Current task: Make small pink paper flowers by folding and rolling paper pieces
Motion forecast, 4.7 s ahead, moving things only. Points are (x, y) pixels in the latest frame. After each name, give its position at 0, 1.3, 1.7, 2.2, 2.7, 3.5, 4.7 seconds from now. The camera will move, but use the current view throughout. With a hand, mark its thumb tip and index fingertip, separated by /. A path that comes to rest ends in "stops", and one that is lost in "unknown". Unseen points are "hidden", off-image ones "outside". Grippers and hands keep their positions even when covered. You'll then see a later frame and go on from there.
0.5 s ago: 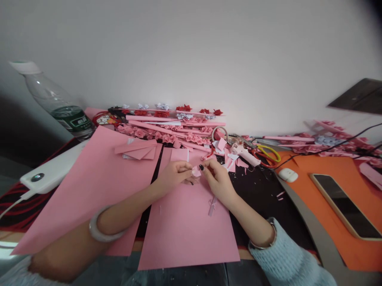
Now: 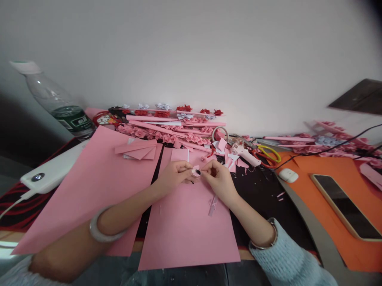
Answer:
right hand: (202, 171)/(203, 172) (201, 173)/(203, 177) (201, 174)/(201, 176) (202, 170)/(200, 171) (201, 171)/(204, 177) (202, 171)/(206, 181) (202, 172)/(200, 174)

